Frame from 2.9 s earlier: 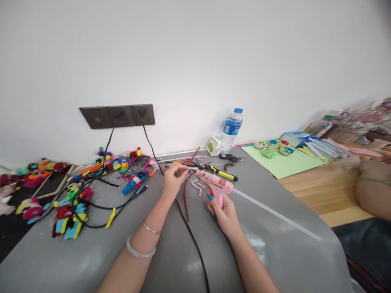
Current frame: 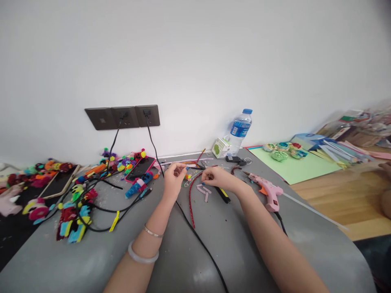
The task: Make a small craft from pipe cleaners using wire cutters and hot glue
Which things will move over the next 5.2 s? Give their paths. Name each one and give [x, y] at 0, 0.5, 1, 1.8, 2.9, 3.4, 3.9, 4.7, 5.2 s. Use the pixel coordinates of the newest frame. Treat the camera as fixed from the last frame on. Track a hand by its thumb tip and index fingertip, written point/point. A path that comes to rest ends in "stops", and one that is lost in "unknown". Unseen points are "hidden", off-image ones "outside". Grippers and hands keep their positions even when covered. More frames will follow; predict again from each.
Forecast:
short pink pipe cleaner piece: [186, 166] [195, 171] [199, 176] stops
short pink pipe cleaner piece: [200, 185] [200, 184] [206, 167] [202, 174] stops
left hand: [185, 169]/[186, 168] [190, 173]/[192, 173] [193, 176]/[196, 176] stops
right hand: [206, 182]/[204, 184] [203, 183]/[202, 186] [207, 170]/[207, 173] [202, 176]/[203, 179] stops

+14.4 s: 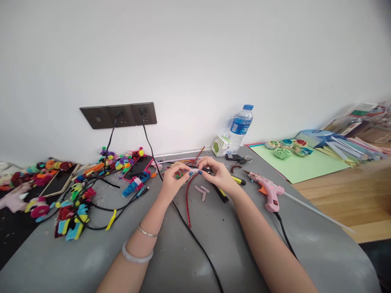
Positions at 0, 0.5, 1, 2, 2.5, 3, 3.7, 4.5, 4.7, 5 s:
pink hot glue gun: [269, 188] [269, 188] [269, 188] [269, 188] [269, 188] [270, 190] [260, 180] [228, 188] stops
short pink pipe cleaner piece: [195, 170] [195, 170] [196, 171] [195, 170] [198, 171] [201, 175] [197, 170] stops
right hand: [201, 171]/[200, 171] [201, 173]/[200, 172] [202, 174]/[201, 172] [203, 168]/[201, 161] [245, 162]/[244, 163] [264, 197]/[271, 208] [248, 189]/[237, 186] [223, 197]/[217, 202] [222, 198]/[217, 203] [221, 198]/[220, 212]

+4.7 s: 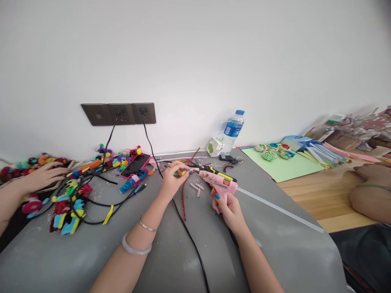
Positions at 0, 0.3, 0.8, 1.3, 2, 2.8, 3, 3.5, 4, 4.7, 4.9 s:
pink hot glue gun: [220, 182] [220, 182] [221, 182] [223, 182] [220, 184] [223, 183] [234, 182] [278, 183] [274, 185] [268, 187] [268, 187]
right hand: [216, 193]/[211, 198] [215, 193]/[214, 206] [215, 192]/[213, 202] [217, 191]/[218, 208] [215, 194]/[219, 212] [215, 192]/[218, 206] [227, 190]/[221, 195] [266, 183]/[260, 186] unknown

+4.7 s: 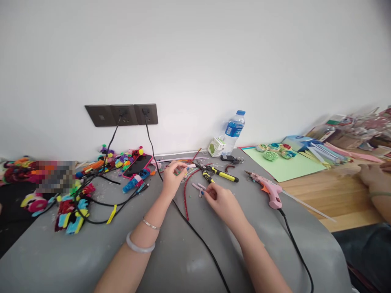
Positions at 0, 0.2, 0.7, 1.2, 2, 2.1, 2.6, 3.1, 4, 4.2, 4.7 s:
short pink pipe cleaner piece: [191, 166] [191, 166] [194, 168] [197, 173] [199, 174] [198, 175] [199, 175] stops
short pink pipe cleaner piece: [192, 165] [192, 166] [195, 168] [198, 173] [200, 174] [200, 175] [200, 175] stops
short pink pipe cleaner piece: [201, 193] [201, 193] [219, 190] [202, 167] [202, 171] [201, 171] [200, 172] [201, 173] [202, 177] stops
left hand: [185, 169]/[187, 168] [185, 169]/[187, 168] [188, 170]/[189, 170] [192, 172]/[192, 172] [196, 174]/[193, 174] [196, 174]/[194, 174] [196, 174]/[194, 174] [196, 175]/[194, 174] stops
right hand: [206, 193]/[207, 196] [204, 193]/[204, 195] [216, 192]/[218, 196] [204, 168]/[203, 171] [203, 172]/[205, 174] [203, 173]/[204, 175] [201, 173]/[203, 176] [201, 171]/[202, 173] [200, 173]/[201, 174] stops

